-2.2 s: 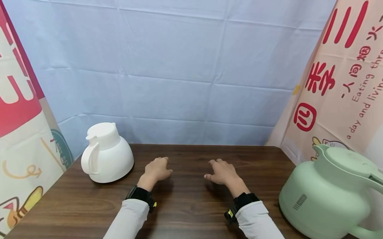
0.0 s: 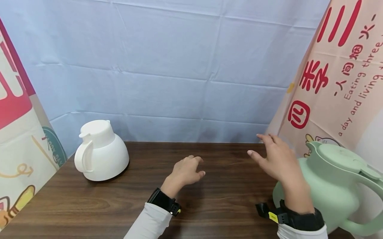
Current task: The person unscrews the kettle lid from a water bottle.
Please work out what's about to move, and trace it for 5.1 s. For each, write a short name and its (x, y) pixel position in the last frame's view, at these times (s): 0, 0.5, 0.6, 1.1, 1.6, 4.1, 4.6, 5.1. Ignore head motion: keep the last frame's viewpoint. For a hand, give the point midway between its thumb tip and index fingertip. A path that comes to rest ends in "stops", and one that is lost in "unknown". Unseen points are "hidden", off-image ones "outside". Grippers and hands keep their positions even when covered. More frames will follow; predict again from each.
green thermos kettle: (326, 191) (326, 191) (326, 191) (326, 191) (326, 191) hidden (301, 178) (285, 171)
green and white kettle lid: (341, 156) (341, 156) (341, 156) (341, 156) (341, 156) hidden (317, 147) (298, 141)
left hand: (209, 167) (217, 169) (219, 169) (226, 173) (233, 179) (245, 190) (239, 187) (229, 182)
right hand: (257, 145) (278, 142) (286, 141) (309, 145) (336, 151) unknown

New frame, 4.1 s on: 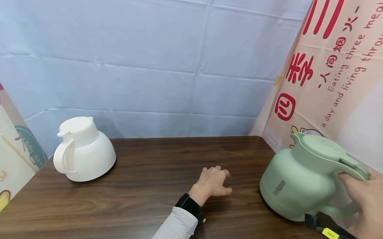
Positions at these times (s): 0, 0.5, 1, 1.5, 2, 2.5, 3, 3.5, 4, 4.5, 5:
green thermos kettle: hidden (288, 172) (272, 166) (260, 162) (249, 158) (240, 156) (229, 153) (218, 150) (208, 148) (196, 147) (187, 147)
green and white kettle lid: hidden (302, 139) (285, 134) (271, 130) (260, 127) (249, 124) (237, 122) (224, 119) (214, 118) (200, 116) (189, 116)
left hand: (235, 183) (228, 181) (218, 177) (211, 175) (202, 172) (193, 169) (183, 166) (175, 165) (166, 165) (156, 165) (149, 166)

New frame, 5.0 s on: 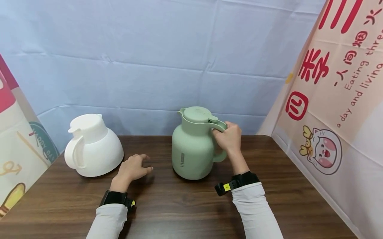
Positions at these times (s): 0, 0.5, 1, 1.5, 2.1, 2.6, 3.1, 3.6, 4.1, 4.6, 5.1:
green thermos kettle: (194, 145) (190, 146) (188, 145) (188, 145) (188, 147) (187, 151) (186, 155) stops
green and white kettle lid: (197, 114) (192, 114) (191, 114) (191, 114) (190, 116) (189, 119) (191, 121) (193, 121) (194, 121) (192, 121) (191, 122)
left hand: (155, 163) (154, 164) (154, 163) (157, 157) (172, 137) (187, 127) (201, 123) (207, 121) stops
right hand: (225, 133) (221, 132) (222, 135) (221, 135) (221, 136) (221, 138) (220, 140) stops

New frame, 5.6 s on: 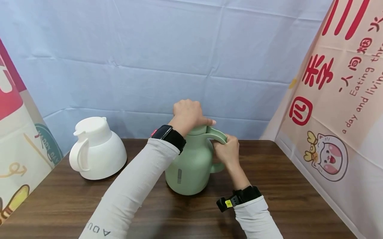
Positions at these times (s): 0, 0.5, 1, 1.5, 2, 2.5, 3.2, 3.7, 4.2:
left hand: (209, 123) (208, 118) (201, 116) (195, 114) (190, 115) (184, 118) (182, 128) (190, 136) (202, 137)

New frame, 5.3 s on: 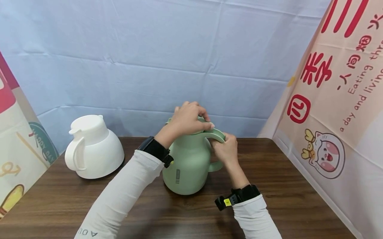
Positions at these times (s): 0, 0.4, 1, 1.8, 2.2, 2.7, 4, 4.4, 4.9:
green and white kettle lid: (191, 123) (191, 125) (191, 125) (191, 122) (191, 123) (191, 122) (191, 117) (188, 110) (175, 111)
left hand: (215, 126) (211, 119) (203, 112) (205, 116) (205, 125) (204, 124) (205, 115) (202, 109) (187, 108)

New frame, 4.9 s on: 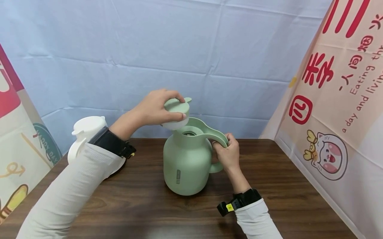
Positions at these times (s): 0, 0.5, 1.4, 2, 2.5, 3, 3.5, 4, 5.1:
green and white kettle lid: (175, 113) (160, 119) (140, 136) (138, 153) (137, 164) (135, 166) (132, 169) (132, 171) (140, 173)
left hand: (187, 110) (172, 115) (152, 133) (153, 148) (153, 160) (153, 161) (150, 165) (147, 162) (144, 166)

